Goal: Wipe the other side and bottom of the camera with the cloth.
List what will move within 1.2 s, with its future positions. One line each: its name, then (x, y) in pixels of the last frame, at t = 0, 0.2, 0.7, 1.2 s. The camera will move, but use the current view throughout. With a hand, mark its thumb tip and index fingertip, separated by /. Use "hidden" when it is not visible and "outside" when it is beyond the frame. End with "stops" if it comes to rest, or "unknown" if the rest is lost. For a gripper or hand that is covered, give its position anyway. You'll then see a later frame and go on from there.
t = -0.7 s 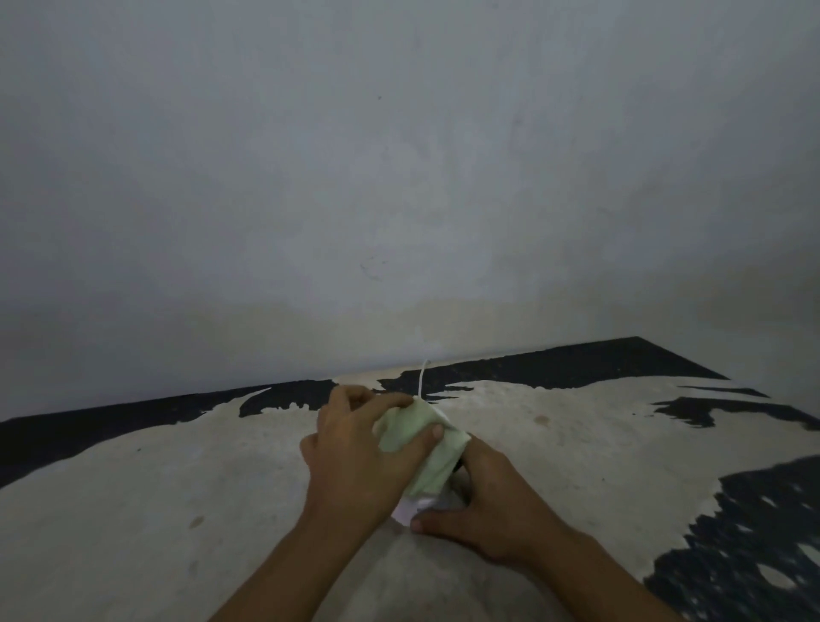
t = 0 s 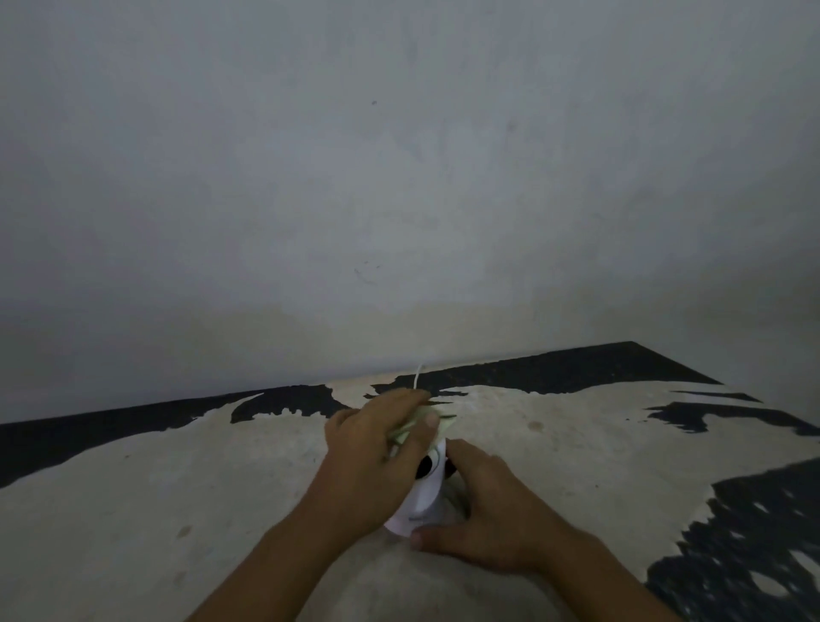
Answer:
light green cloth: (418, 427) (413, 431) (424, 438) (452, 480)
left hand: (427, 409)/(432, 391) (369, 445)/(352, 411) (405, 494)/(395, 449) (406, 496)/(397, 451)
right hand: (409, 521)/(413, 447) (453, 440)/(454, 385) (433, 441)/(432, 431) (450, 463)/(446, 434)

